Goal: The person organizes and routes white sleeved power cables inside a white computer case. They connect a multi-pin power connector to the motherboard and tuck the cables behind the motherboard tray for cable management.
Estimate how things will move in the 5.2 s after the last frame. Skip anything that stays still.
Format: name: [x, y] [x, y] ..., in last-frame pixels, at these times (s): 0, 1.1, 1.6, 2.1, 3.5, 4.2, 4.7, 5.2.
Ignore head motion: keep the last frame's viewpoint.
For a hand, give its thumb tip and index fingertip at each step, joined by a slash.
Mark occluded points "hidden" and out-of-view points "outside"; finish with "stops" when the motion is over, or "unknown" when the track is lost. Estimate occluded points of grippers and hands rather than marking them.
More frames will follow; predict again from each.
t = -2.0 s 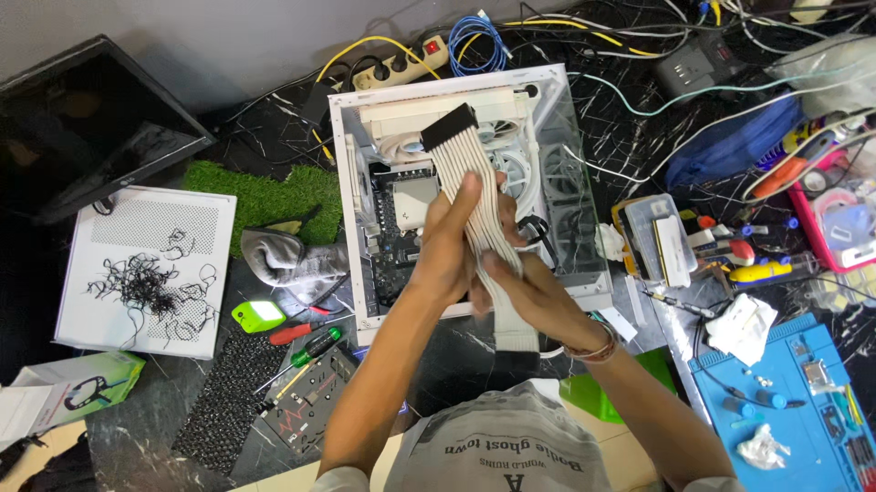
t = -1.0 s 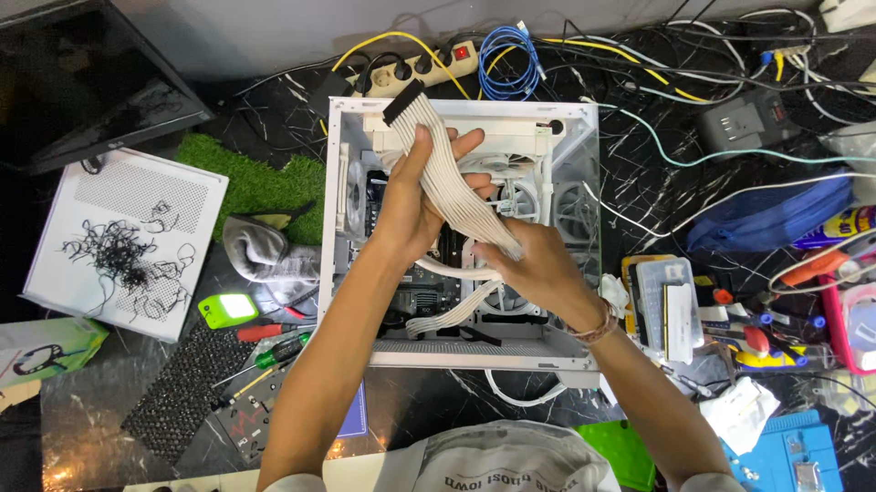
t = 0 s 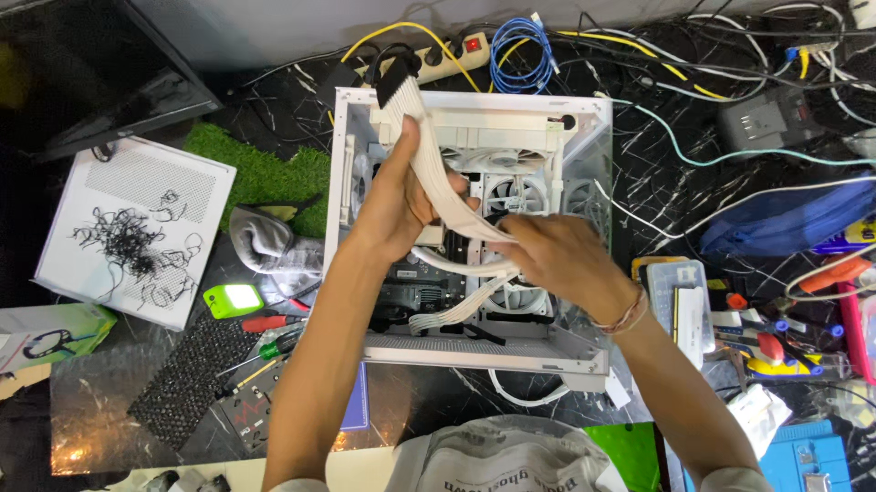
white sleeved 24-pin extension cable: [446, 202] [432, 222] [441, 211] [420, 182] [392, 240] [406, 224] [401, 236] [407, 245]
black 24-pin power supply cable: hidden hidden hidden hidden [458, 239] [486, 207] [512, 202] [514, 193]
left hand: [406, 115]/[454, 167] [416, 115]/[440, 152] [427, 110]/[446, 142] [417, 94]/[421, 96] [451, 165]/[445, 161] [447, 159]/[456, 155] [463, 213]/[477, 206] [482, 192]/[471, 158]
right hand: [498, 248]/[505, 238] [501, 253]/[503, 232] [506, 243]/[505, 224] [471, 219]/[496, 237] [450, 229]/[471, 234] [481, 205]/[488, 208] [509, 189]/[507, 205] [517, 177]/[511, 195]

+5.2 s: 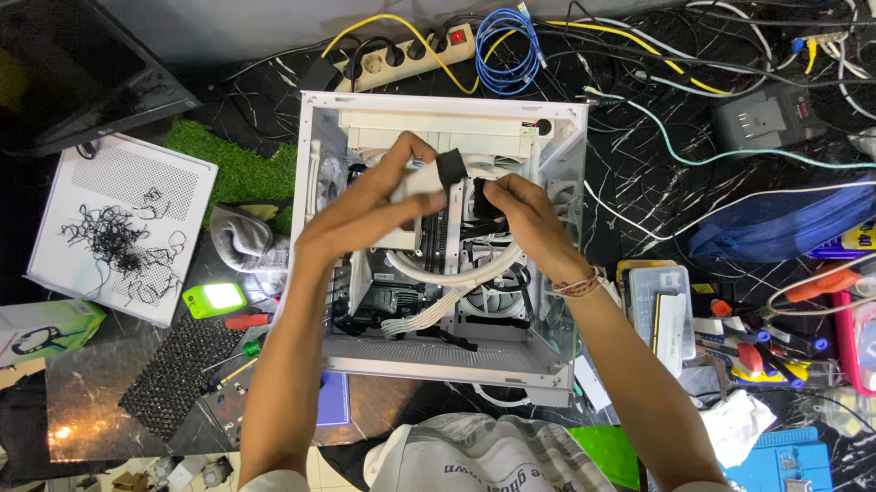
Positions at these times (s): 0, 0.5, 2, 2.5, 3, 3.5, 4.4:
white sleeved 24-pin extension cable: [364, 260] [361, 241] [339, 245] [346, 246] [343, 244] [314, 246] [317, 253]
black 24-pin power supply cable: [485, 201] [491, 196] [467, 232] stops
left hand: [440, 206]/[433, 168] [455, 169]/[451, 189] [431, 205]/[441, 212] [436, 204]/[444, 208] [434, 216]/[448, 221] [434, 207]/[446, 211] [433, 209]/[448, 211]
right hand: [487, 185]/[483, 202] [500, 180]/[494, 194] [470, 223]/[480, 228] stops

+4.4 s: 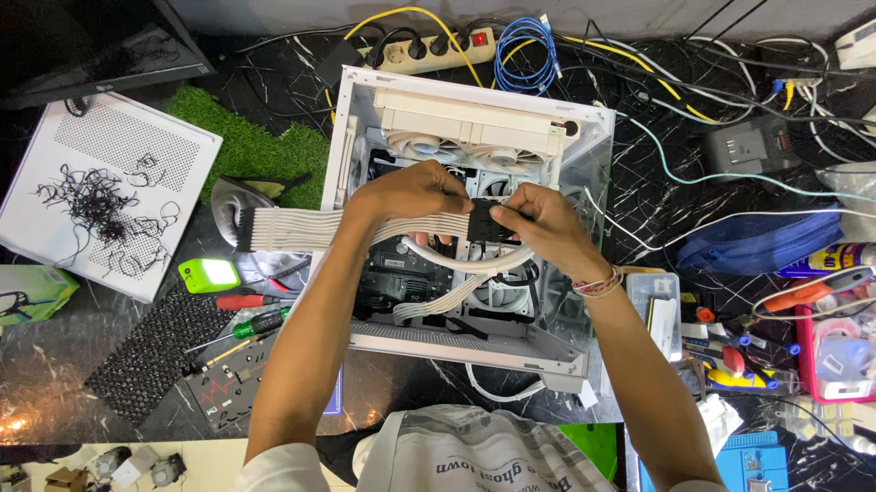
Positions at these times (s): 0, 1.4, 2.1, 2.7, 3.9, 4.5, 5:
white sleeved 24-pin extension cable: [339, 230] [371, 227] [343, 233] [324, 262] [356, 237] [366, 235] [393, 252]
black 24-pin power supply cable: [494, 221] [488, 222] [506, 215] [477, 211] [469, 211] [477, 212] [490, 205]
left hand: [461, 196]/[473, 200] [466, 208]/[461, 213] [472, 220]/[472, 210] [442, 220]/[427, 216] [454, 194]/[446, 190] [486, 201]/[467, 211] [499, 206]/[479, 207]
right hand: [497, 214]/[504, 220] [489, 229]/[486, 237] [488, 234]/[489, 219] [485, 227]/[499, 224] [463, 238]/[481, 211] [482, 226]/[491, 218] [487, 247]/[497, 201]

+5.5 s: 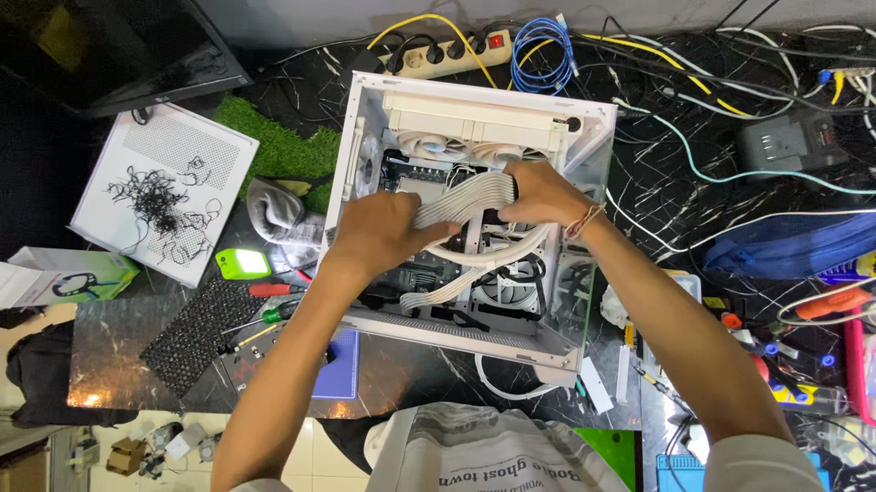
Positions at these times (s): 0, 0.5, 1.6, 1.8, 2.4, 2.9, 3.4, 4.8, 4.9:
white sleeved 24-pin extension cable: [445, 209] [476, 173] [464, 200] [464, 194] [463, 189] [458, 218] [471, 215] [479, 245] [476, 247]
black 24-pin power supply cable: [509, 191] [506, 192] [496, 216] [496, 216] hidden hidden hidden [504, 218] [502, 220]
left hand: [450, 230]/[409, 222] [462, 177]/[454, 193] [453, 224]/[458, 181] [454, 220]/[463, 180] [412, 186]/[430, 155] [389, 196]/[414, 173] [404, 208]/[421, 176] [426, 228]/[443, 202] [425, 227]/[439, 203]
right hand: [498, 221]/[501, 191] [506, 209]/[499, 171] [462, 211]/[495, 203] [460, 202]/[486, 189] [513, 150]/[531, 181] [502, 179]/[523, 189] [488, 215]/[506, 212] [495, 205]/[510, 204] [495, 213]/[509, 212]

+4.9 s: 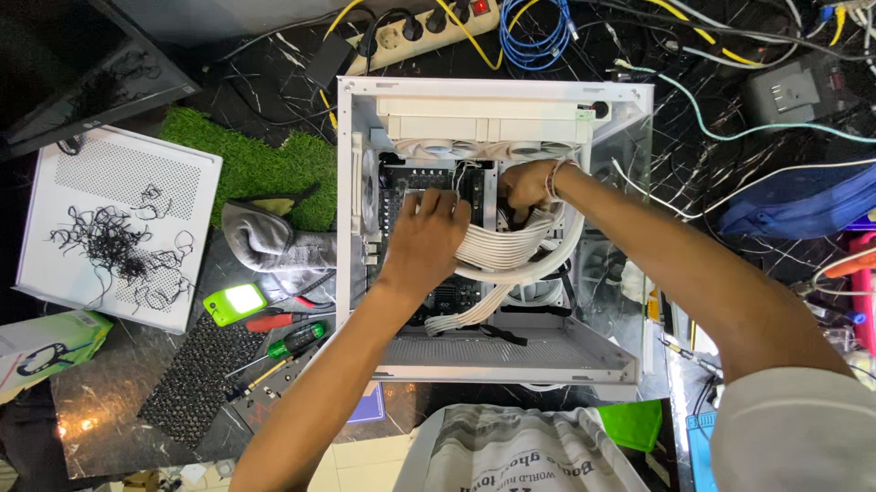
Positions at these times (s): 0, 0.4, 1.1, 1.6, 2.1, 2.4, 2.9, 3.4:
white sleeved 24-pin extension cable: [493, 247] [486, 250] [507, 246] [500, 243] [517, 237] [538, 233] [524, 230] [518, 234]
left hand: [442, 242]/[457, 216] [435, 254]/[443, 229] [475, 251]/[490, 216] [458, 242]/[465, 220] [506, 259]/[498, 222] [524, 264]/[521, 226] [508, 255]/[492, 200] [506, 265]/[489, 200]
right hand: [500, 202]/[515, 198] [502, 207]/[516, 207] [512, 219]/[516, 207] [493, 216]/[504, 200] [501, 214]/[511, 204] [509, 205]/[514, 204] [492, 205]/[498, 203] [495, 218]/[517, 235]

